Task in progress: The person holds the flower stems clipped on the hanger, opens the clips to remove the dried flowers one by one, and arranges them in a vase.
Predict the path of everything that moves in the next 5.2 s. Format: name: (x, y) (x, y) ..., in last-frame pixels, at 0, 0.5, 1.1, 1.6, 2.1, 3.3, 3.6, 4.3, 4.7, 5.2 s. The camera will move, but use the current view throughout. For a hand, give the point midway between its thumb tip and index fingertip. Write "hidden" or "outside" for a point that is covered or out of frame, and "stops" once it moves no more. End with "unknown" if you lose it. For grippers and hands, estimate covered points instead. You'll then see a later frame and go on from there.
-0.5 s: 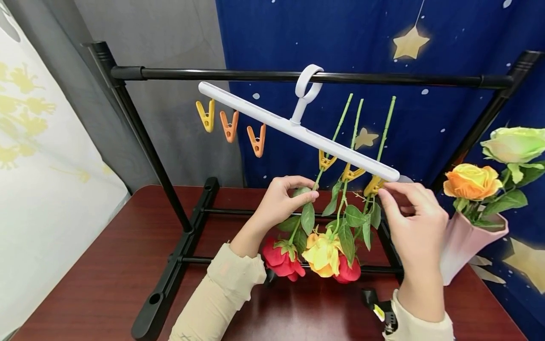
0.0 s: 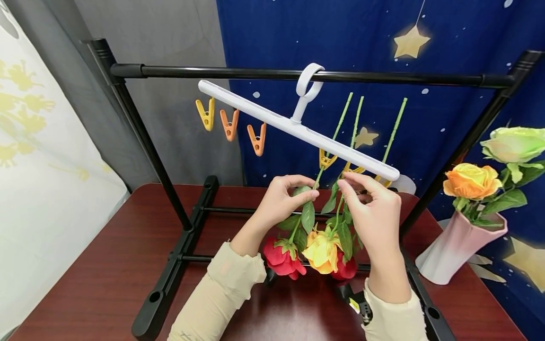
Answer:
red rose with leafy stem: (284, 258) (284, 258) (289, 263) (292, 264) (291, 262) (269, 279) (265, 281) (255, 296) (252, 302) (240, 301)
left hand: (312, 191) (313, 191) (317, 194) (318, 194) (314, 195) (282, 218) (280, 220) (270, 238) (259, 246) (268, 253)
right hand: (337, 178) (322, 165) (318, 163) (321, 165) (319, 164) (310, 166) (301, 183) (300, 198) (297, 203) (275, 229)

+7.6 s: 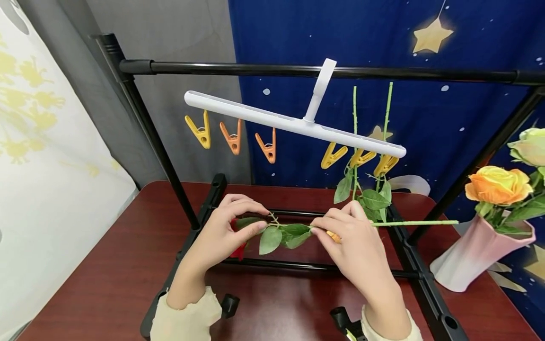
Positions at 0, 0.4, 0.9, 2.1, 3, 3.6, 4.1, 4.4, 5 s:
red rose with leafy stem: (238, 239) (250, 233) (268, 232) (312, 189) (351, 168) (410, 156) (429, 143) (441, 141) (509, 111)
left hand: (262, 221) (246, 207) (243, 198) (322, 197) (350, 208) (351, 219) (349, 226) stops
right hand: (307, 231) (333, 230) (364, 234) (410, 205) (431, 195) (468, 195) (479, 193) (484, 192) (504, 183)

